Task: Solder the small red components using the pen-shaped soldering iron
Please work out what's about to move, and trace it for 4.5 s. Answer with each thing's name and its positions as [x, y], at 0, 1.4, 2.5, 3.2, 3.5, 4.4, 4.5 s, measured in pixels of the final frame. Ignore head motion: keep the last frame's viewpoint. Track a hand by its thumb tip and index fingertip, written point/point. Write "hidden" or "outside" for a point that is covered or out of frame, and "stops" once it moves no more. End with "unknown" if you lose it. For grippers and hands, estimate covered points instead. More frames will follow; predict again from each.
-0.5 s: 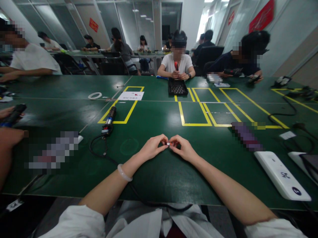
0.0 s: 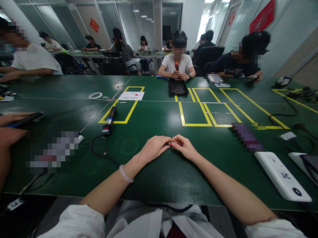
black and blue pen-shaped corded tool: [109, 120] [111, 121] [170, 133] [171, 133] [169, 130] [116, 120] [115, 120]
left hand: [170, 147]/[171, 143] [118, 131]/[111, 127] [167, 149]/[169, 135] [170, 146]/[169, 133] [166, 143]/[165, 131] [119, 127]/[113, 122] [118, 127]/[112, 121]

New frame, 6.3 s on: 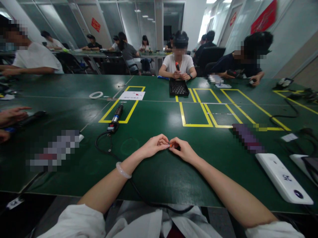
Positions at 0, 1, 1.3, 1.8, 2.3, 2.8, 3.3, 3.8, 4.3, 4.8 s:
black and blue pen-shaped corded tool: [116, 118] [116, 118] [116, 118] [116, 118] [115, 119] [124, 120] [158, 127] [171, 133] stops
left hand: [169, 147]/[169, 143] [170, 147]/[171, 143] [169, 147]/[170, 144] [161, 136]/[161, 138] [118, 129]/[112, 125] [128, 131]/[122, 125] [157, 142]/[156, 132] [166, 150]/[169, 138] [170, 150]/[169, 137] [168, 145]/[168, 134]

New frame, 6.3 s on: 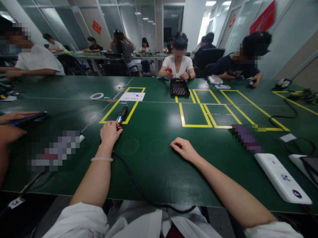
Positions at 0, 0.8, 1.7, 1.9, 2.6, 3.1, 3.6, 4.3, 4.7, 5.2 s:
black and blue pen-shaped corded tool: [120, 119] [120, 119] [120, 119] [120, 119] [120, 119] [120, 119] [120, 119] [121, 120] [139, 123] [167, 131]
small red component: hidden [159, 135] [168, 145] [168, 146] [169, 143] [168, 144] [171, 141] [169, 143] stops
left hand: [122, 129]/[119, 126] [158, 137]/[160, 135] [169, 150]/[169, 143] [168, 148]/[169, 145] [168, 146]/[170, 143] [168, 146]/[169, 144] [155, 135]/[155, 133] [124, 131]/[119, 125] [142, 135]/[137, 127] [165, 148]/[166, 136]

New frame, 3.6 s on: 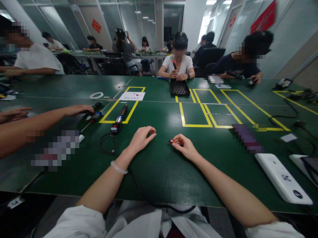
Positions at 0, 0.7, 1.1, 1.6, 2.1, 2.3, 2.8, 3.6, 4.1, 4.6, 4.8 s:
black and blue pen-shaped corded tool: [120, 119] [121, 120] [139, 122] [167, 131] [170, 133] [169, 133] [170, 132] [124, 119] [116, 120] stops
small red component: [171, 141] [169, 143] [168, 144] [170, 144] [169, 144] [169, 145] [167, 143] hidden hidden [149, 128] [166, 141]
left hand: [155, 135]/[155, 133] [124, 131]/[119, 125] [142, 135]/[137, 127] [166, 148]/[166, 135] [167, 150]/[168, 137] [170, 150]/[168, 136] [170, 146]/[168, 135] [125, 129]/[120, 121] [117, 129]/[114, 125] [148, 129]/[149, 127] [165, 143]/[169, 133]

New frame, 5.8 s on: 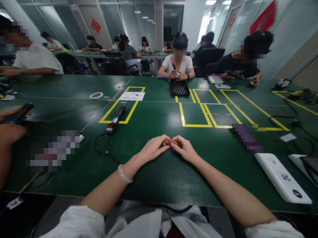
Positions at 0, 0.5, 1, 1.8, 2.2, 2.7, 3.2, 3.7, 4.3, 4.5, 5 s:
black and blue pen-shaped corded tool: [116, 119] [116, 119] [116, 119] [122, 121] [147, 124] [169, 133] [170, 133] [169, 133] [152, 124] [134, 120] [117, 120]
left hand: [169, 147]/[171, 143] [170, 146]/[170, 144] [133, 124]/[131, 120] [128, 131]/[122, 126] [149, 137]/[146, 128] [164, 149]/[167, 135] [166, 149]/[167, 136] [170, 146]/[168, 137] [151, 135]/[148, 126] [136, 129]/[130, 123] [119, 128]/[113, 122]

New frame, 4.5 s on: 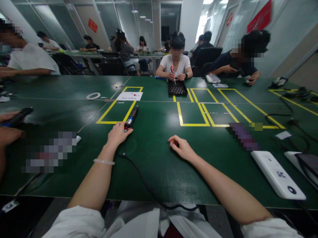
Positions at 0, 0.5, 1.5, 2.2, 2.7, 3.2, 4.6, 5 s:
black and blue pen-shaped corded tool: [130, 120] [113, 120] stops
small red component: hidden hidden [147, 131] [166, 148] [165, 146] [164, 145] [165, 143] [166, 143]
left hand: [132, 129]/[127, 123] [115, 129]/[110, 123] [147, 132]/[147, 131] [164, 149]/[165, 143] [164, 149]/[165, 146] [164, 147]/[165, 146] [164, 146]/[166, 144] [153, 134]/[153, 132]
right hand: [172, 144]/[169, 143] [171, 144]/[168, 143] [170, 145]/[168, 143] [166, 152]/[165, 149] [166, 149]/[166, 147] [166, 148]/[166, 146] [166, 147]/[167, 143] [168, 146]/[168, 143]

